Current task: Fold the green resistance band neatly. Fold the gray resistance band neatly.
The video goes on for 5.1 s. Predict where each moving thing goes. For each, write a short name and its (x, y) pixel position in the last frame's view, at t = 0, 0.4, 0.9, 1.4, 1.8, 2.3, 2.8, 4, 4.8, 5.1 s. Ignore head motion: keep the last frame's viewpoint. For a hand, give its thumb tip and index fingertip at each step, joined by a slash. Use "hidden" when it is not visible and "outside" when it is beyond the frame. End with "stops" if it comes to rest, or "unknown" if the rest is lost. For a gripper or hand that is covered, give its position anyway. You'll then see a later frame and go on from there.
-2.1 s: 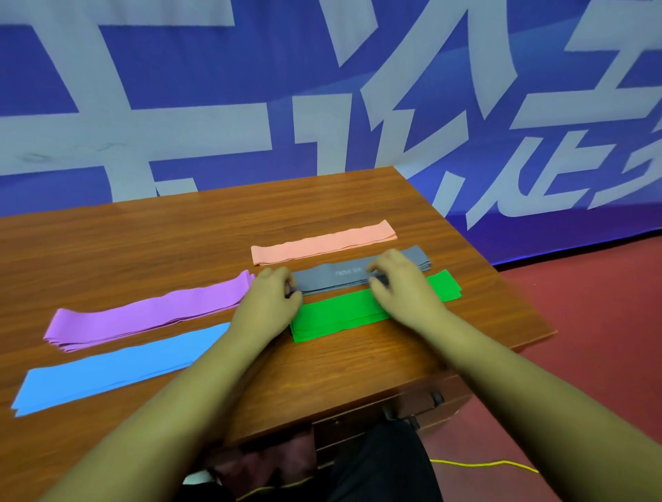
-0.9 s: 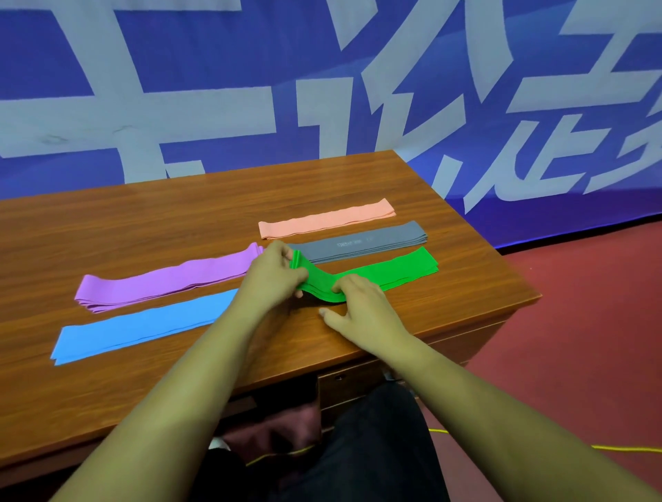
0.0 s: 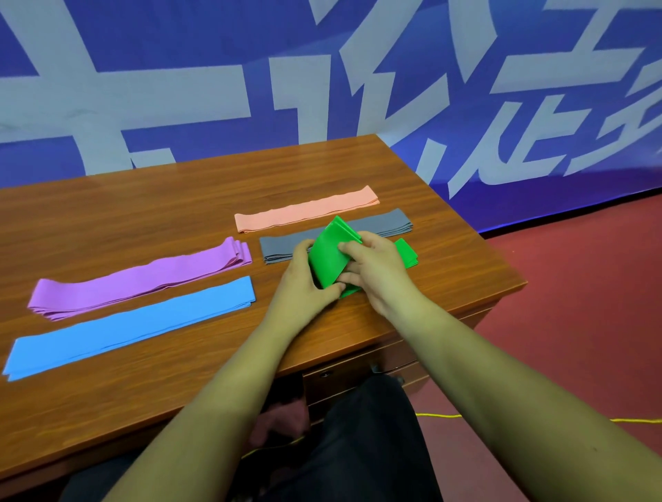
green resistance band: (336, 254) (345, 258) (346, 265) (349, 273) (343, 277) stops
gray resistance band: (362, 227) (362, 227) (362, 227) (362, 227) (362, 227) (362, 227) (362, 227) (310, 209) (335, 208) (344, 199)
left hand: (346, 286)/(321, 241) (337, 281)/(320, 242) (341, 296)/(324, 254) (337, 292)/(329, 256) (330, 300)/(324, 266) (334, 298)/(323, 274) (263, 236)/(253, 226) (298, 189)/(308, 206) (339, 233)/(341, 201) (348, 235)/(336, 210)
right hand: (342, 247)/(336, 241) (363, 241)/(357, 236) (368, 247)/(366, 245) (376, 258)/(377, 259) (372, 263)/(375, 265) (376, 262)/(373, 252) (320, 238)/(309, 229) (303, 222)/(313, 212) (335, 200)/(341, 204) (346, 191)/(348, 190)

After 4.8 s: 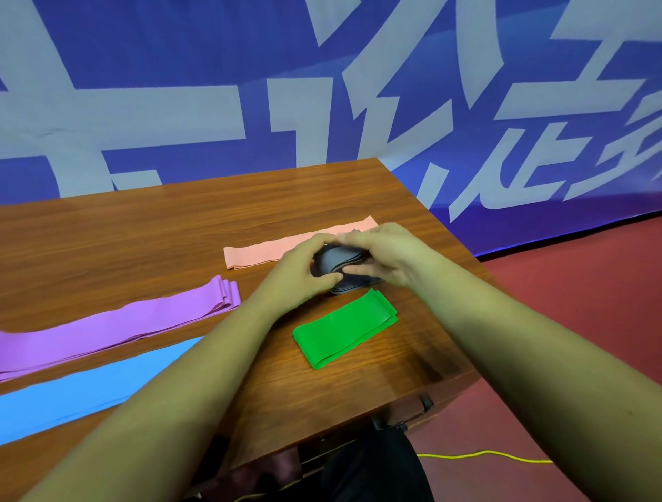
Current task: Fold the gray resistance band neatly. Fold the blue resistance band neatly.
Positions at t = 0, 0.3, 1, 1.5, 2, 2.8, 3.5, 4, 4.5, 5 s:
gray resistance band: (341, 264) (350, 250) (360, 260) (359, 270) stops
blue resistance band: (103, 386) (103, 386) (103, 386) (103, 386) (103, 386) (103, 386) (115, 380) (100, 391) (90, 386) (109, 364)
left hand: (341, 277)/(344, 240) (351, 278)/(338, 248) (347, 288)/(340, 258) (342, 290)/(339, 258) (340, 291)/(341, 270) (5, 394)/(4, 393) outside (11, 427)/(7, 389) (49, 414)/(40, 386) (83, 413)/(79, 363)
right hand: (338, 240)/(343, 244) (350, 230)/(352, 227) (377, 241)/(384, 237) (384, 257)/(394, 257) (385, 262)/(396, 253) (146, 373)/(144, 351) (76, 439)/(79, 404) outside/(12, 390) (41, 387)/(49, 382) (77, 344)/(73, 342)

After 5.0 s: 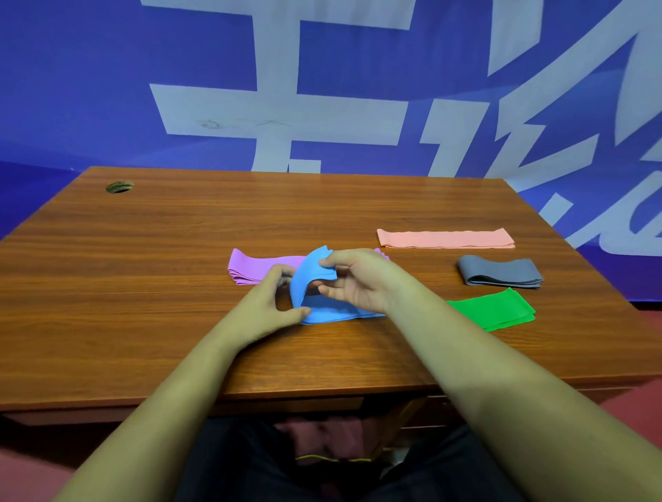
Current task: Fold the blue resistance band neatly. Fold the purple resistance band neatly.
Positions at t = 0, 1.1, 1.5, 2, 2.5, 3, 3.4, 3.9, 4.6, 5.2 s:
blue resistance band: (323, 288) (329, 302) (325, 302) (321, 303) (323, 314) stops
purple resistance band: (290, 266) (290, 266) (290, 266) (290, 266) (290, 266) (311, 267) (309, 266) (312, 253) (325, 242) (335, 252)
left hand: (309, 314)/(301, 282) (298, 322)/(297, 287) (294, 320)/(293, 289) (293, 323)/(293, 291) (238, 268)/(232, 258) (244, 267)/(233, 274) (255, 256)/(245, 254) (300, 261)/(289, 234) (325, 268)/(318, 231) (325, 275)/(317, 239)
right hand: (320, 266)/(316, 264) (358, 294)/(362, 293) (358, 294)/(362, 296) (358, 299)/(368, 305) (333, 267)/(331, 253) (299, 275)/(300, 271) (299, 257)/(297, 265) (296, 239)/(297, 242) (332, 236)/(332, 209) (346, 242)/(346, 234)

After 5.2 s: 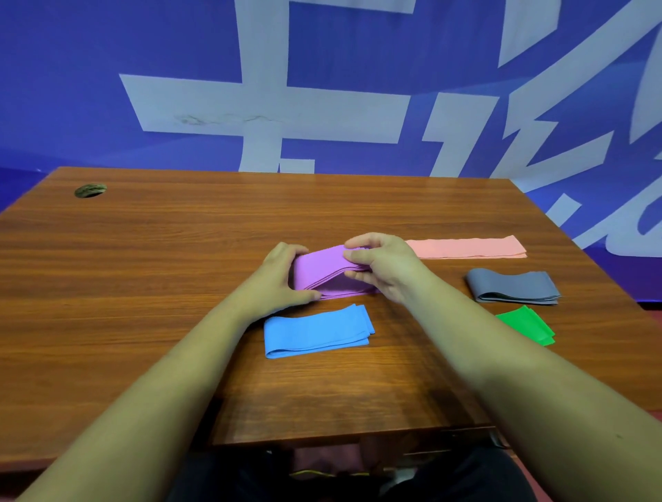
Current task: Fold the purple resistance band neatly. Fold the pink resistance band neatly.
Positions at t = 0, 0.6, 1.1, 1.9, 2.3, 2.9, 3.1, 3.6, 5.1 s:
purple resistance band: (331, 271) (334, 270) (334, 271) (340, 277) (340, 278) (403, 245) stops
pink resistance band: (453, 248) (453, 248) (453, 248) (453, 248) (453, 248) (453, 248) (453, 248) (459, 248) (443, 229)
left hand: (319, 294)/(311, 252) (312, 292)/(311, 262) (307, 287)/(306, 254) (305, 295)/(310, 261) (311, 299)/(315, 268) (369, 233)/(368, 233) (390, 236)/(377, 239) (394, 243)/(392, 246) (439, 242)/(436, 221)
right hand: (343, 257)/(343, 247) (358, 257)/(358, 255) (364, 259)/(370, 258) (367, 270)/(377, 264) (361, 274)/(375, 259) (437, 254)/(421, 247) (436, 256)/(419, 254) (437, 256)/(419, 254) (454, 214)/(444, 217)

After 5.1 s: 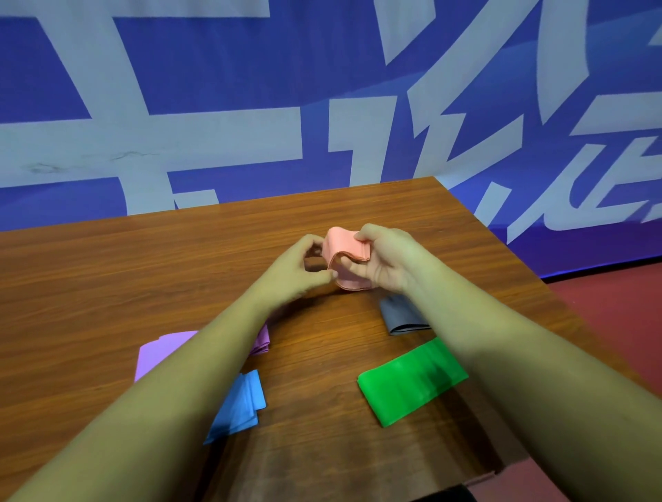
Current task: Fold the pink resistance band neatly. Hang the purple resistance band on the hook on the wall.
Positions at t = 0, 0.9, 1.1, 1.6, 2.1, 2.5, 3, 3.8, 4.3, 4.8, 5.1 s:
purple resistance band: (186, 349) (186, 349) (186, 349) (186, 349) (186, 349) (186, 349) (133, 393) (152, 293) (163, 302) (157, 293) (161, 296)
pink resistance band: (348, 255) (353, 266) (351, 269) (347, 276) (338, 281) (334, 276) stops
left hand: (337, 276)/(334, 251) (337, 287)/(331, 254) (329, 292)/(323, 257) (327, 293)/(323, 260) (315, 281)/(309, 259) (214, 299)/(213, 289) (169, 387)/(166, 311) (179, 377)/(186, 327) (177, 365)/(186, 338) (170, 362)/(185, 327) (176, 365)/(187, 322)
right hand: (352, 239)/(346, 242) (379, 245)/(376, 239) (382, 247)/(383, 242) (376, 262)/(375, 260) (372, 261)/(371, 248) (327, 282)/(326, 273) (216, 329)/(226, 318) (240, 318)/(227, 308) (206, 336)/(230, 343) (235, 322)/(242, 321) (242, 328)/(254, 321)

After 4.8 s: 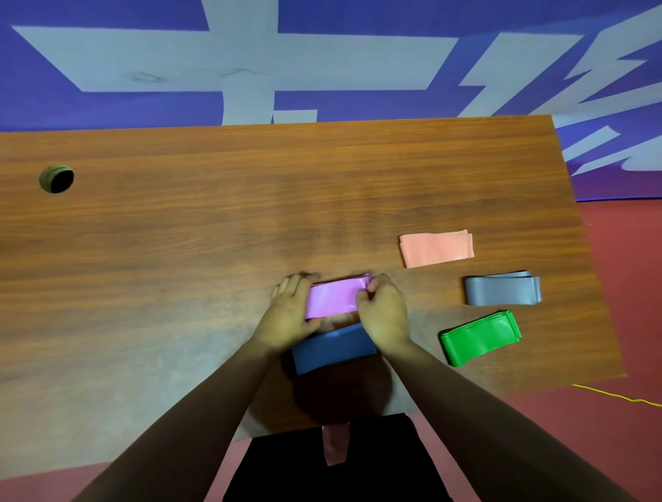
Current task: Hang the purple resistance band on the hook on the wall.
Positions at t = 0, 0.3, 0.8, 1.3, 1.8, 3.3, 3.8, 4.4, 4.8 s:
purple resistance band: (337, 296) (338, 296) (334, 297) (339, 295) (316, 194) hidden hidden hidden hidden
left hand: (324, 318)/(317, 279) (325, 317)/(320, 278) (332, 325)/(321, 281) (322, 295)/(329, 278) (284, 184)/(279, 130) unknown
right hand: (365, 292)/(368, 290) (370, 297)/(373, 287) (355, 298)/(357, 283) (349, 283)/(332, 254) (301, 177)/(303, 173) unknown

